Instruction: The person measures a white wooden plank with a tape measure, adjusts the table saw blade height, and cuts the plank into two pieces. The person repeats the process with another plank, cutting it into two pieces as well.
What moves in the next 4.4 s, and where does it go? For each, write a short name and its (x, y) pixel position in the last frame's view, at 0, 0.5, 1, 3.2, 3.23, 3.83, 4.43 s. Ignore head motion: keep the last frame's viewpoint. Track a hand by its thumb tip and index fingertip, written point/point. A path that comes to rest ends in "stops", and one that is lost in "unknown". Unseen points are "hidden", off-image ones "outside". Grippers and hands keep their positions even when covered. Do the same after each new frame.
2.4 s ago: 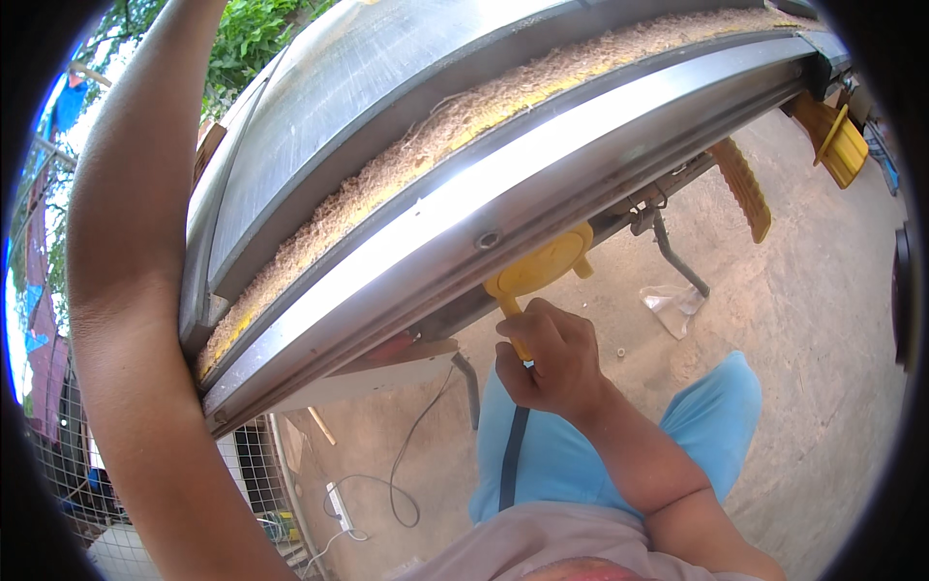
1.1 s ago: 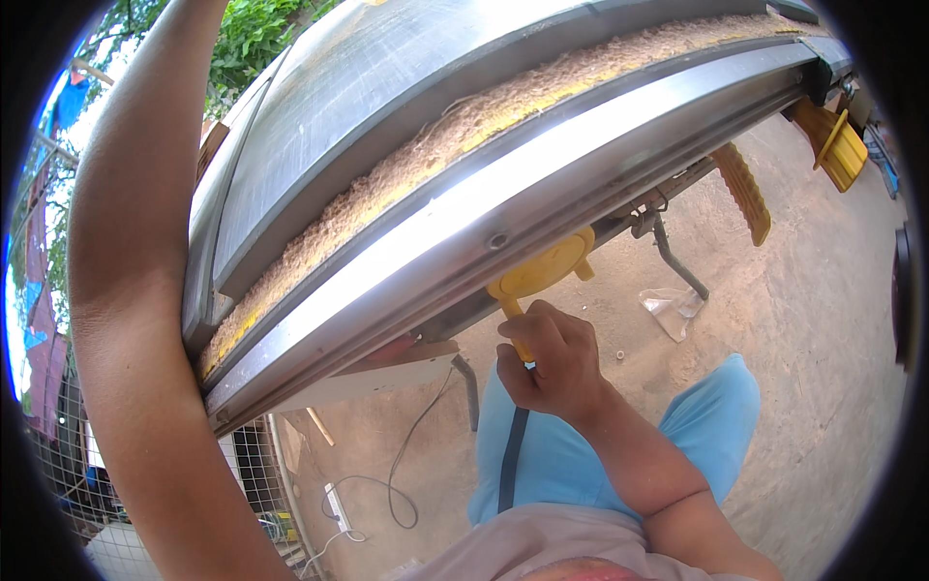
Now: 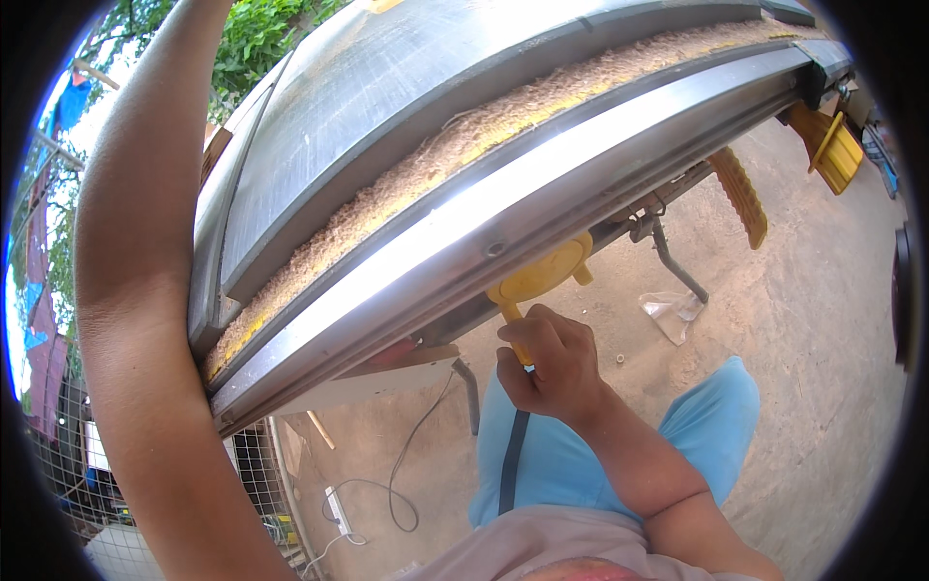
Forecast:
long white plank: hidden hidden hidden (245, 336) (245, 336) (245, 336) (228, 328)
yellow and black tape measure: hidden hidden outside (132, 351) stops
yellow saw crank wheel: (540, 272) (539, 272) (525, 338) hidden hidden hidden hidden
metal try square: hidden hidden hidden (174, 193) (177, 192) (160, 219) (155, 245)
short white wood offcut: hidden hidden hidden (223, 191) (223, 191) (197, 216) (176, 218)
right hand: (507, 348)/(510, 335) (506, 349)/(508, 335) (528, 403)/(538, 317) (716, 406)/(730, 380) (730, 406)/(742, 380) outside/(735, 576) (732, 537)/(733, 528)

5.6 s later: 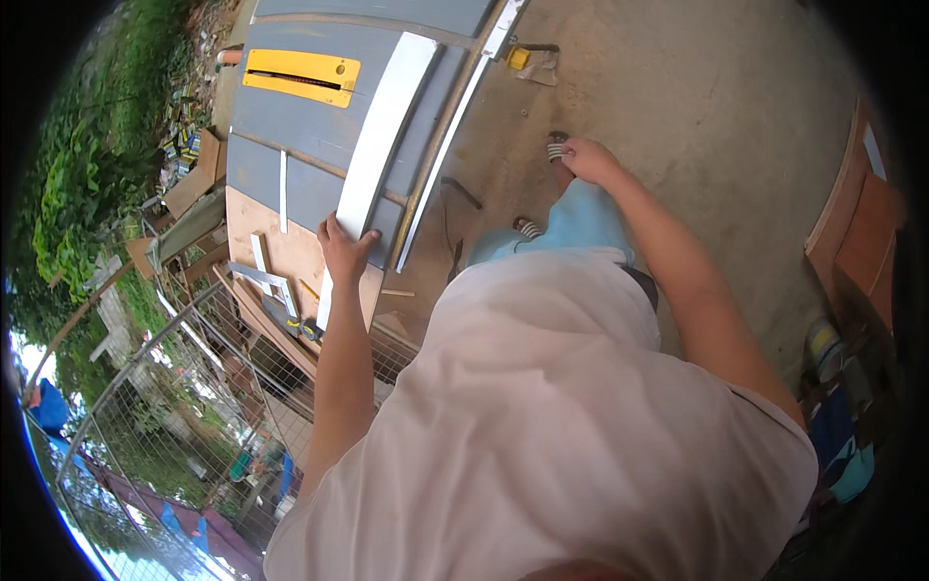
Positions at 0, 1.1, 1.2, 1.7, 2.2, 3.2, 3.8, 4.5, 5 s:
long white plank: (363, 182) (338, 175) (347, 177) (380, 180) (405, 192) (405, 192) (405, 192) (405, 192) (426, 187)
metal try square: (267, 280) (267, 280) (267, 280) (267, 280) (267, 280) (262, 275) (254, 327) (274, 332) (269, 337)
short white wood offcut: (260, 257) (260, 257) (260, 257) (260, 257) (260, 257) (271, 254) (267, 279) (264, 296) (264, 296)
thin white strip: (283, 190) (283, 190) (283, 190) (283, 190) (290, 186) (283, 262) (275, 288) (269, 304) (269, 304)
left hand: (379, 230)/(331, 211) (367, 227)/(317, 212) (372, 228)/(322, 212) (389, 222)/(342, 208) (311, 195)/(300, 198) (304, 277)/(300, 277) (290, 344)/(277, 334) (308, 356)/(289, 349) (392, 232)/(354, 209)
right hand: (565, 158)/(564, 152) (415, 224)/(405, 198) (416, 223)/(404, 202) (437, 222)/(432, 204) (588, 155)/(585, 149) (284, 227)/(270, 222) (292, 282)/(287, 259) (399, 185)/(393, 179) (466, 60)/(415, 37)

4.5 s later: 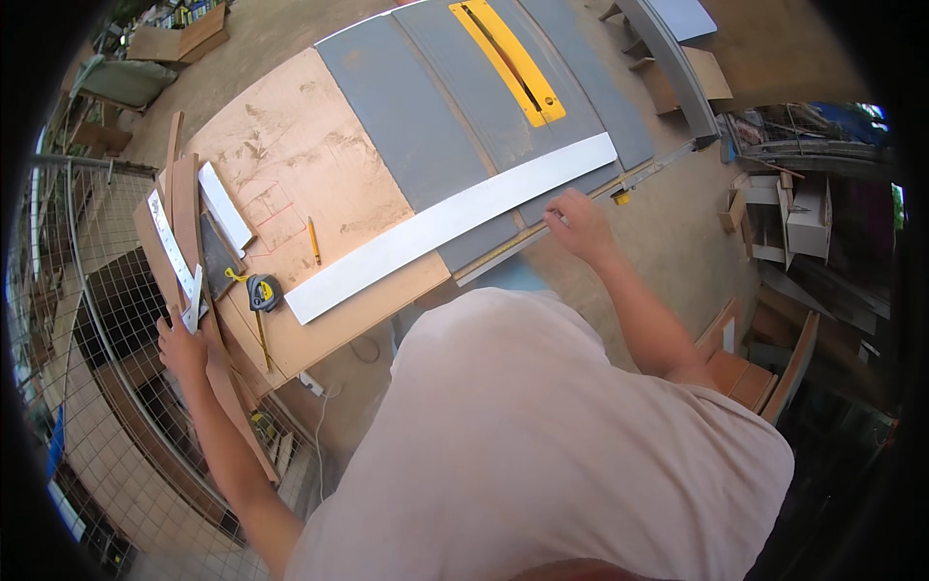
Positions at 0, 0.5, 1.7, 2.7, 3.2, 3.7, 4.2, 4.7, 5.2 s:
long white plank: (453, 216) (454, 222) (486, 189) (422, 159) (415, 155) (409, 155) (427, 153) (405, 149) (399, 163)
metal try square: (179, 264) (194, 249) stops
yellow pencil: (314, 241) (314, 241) (288, 278) (304, 322) (304, 322) (304, 322) (304, 322) hidden hidden
left hand: (200, 328)/(177, 303) (456, 244)/(438, 198) (284, 289)/(276, 292) (406, 197)/(379, 158) (394, 193)/(366, 154) (395, 189)/(369, 152) (405, 185)/(376, 149) (345, 190)/(329, 152) (350, 213)/(326, 174)
right hand: (545, 216)/(548, 209) (596, 174)/(588, 134) (636, 151)/(628, 117) (571, 116)/(561, 81) (567, 109)/(555, 74) (564, 107)/(554, 72) (585, 115)/(573, 80) (573, 122)/(563, 85) (559, 124)/(551, 87)

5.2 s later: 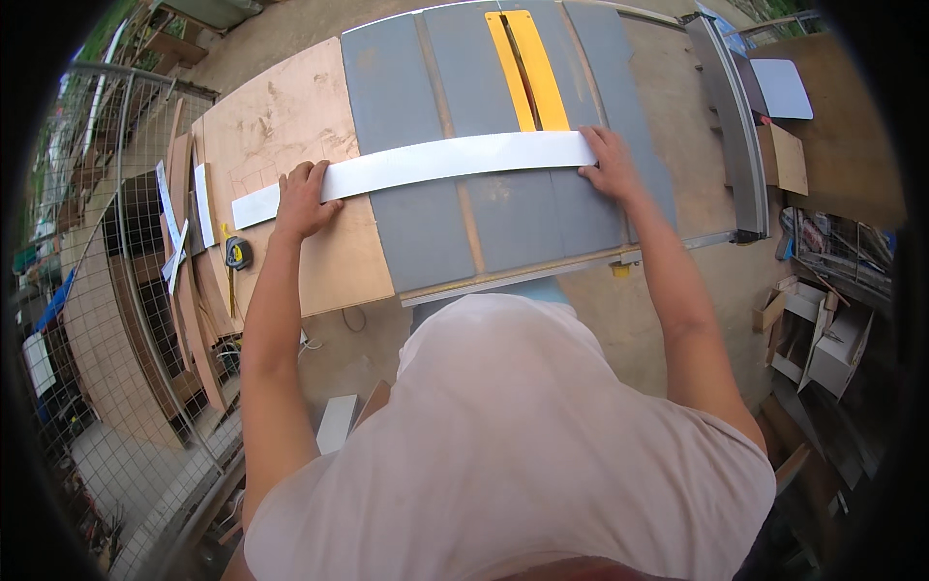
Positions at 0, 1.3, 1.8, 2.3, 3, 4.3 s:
long white plank: (409, 164) (437, 157) (427, 157) (433, 152) stops
left hand: (335, 205)/(323, 163) (356, 206)/(347, 160) (356, 204)/(348, 157) (357, 203)/(348, 156) stops
right hand: (577, 170)/(579, 127) (590, 156)/(585, 112) unknown

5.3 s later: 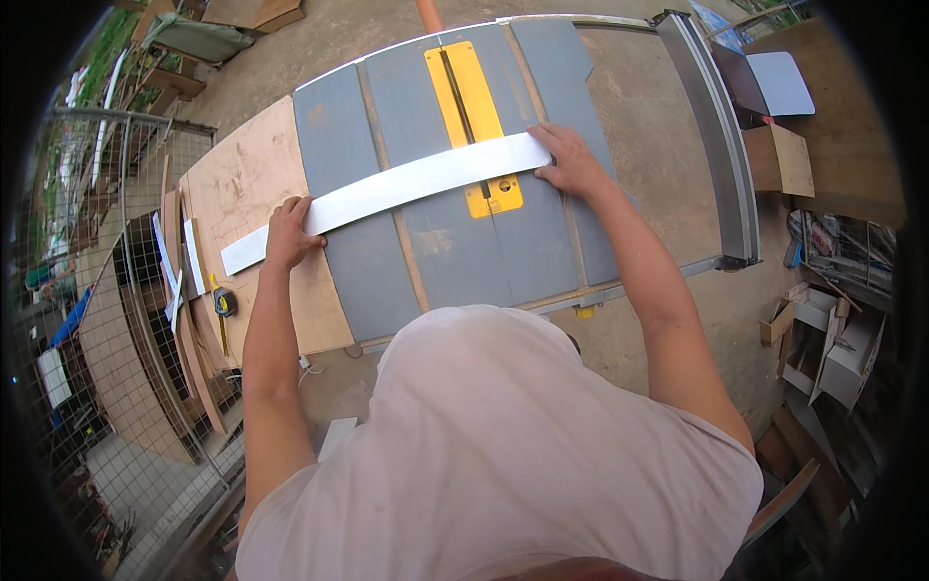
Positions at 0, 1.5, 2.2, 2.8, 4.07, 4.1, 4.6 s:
long white plank: (380, 192) (377, 180) (377, 178) (377, 173) (374, 169) (374, 168) (372, 160)
right hand: (542, 172)/(532, 129) (538, 163)/(530, 120) (537, 157)/(529, 116) (535, 154)/(527, 112) unknown

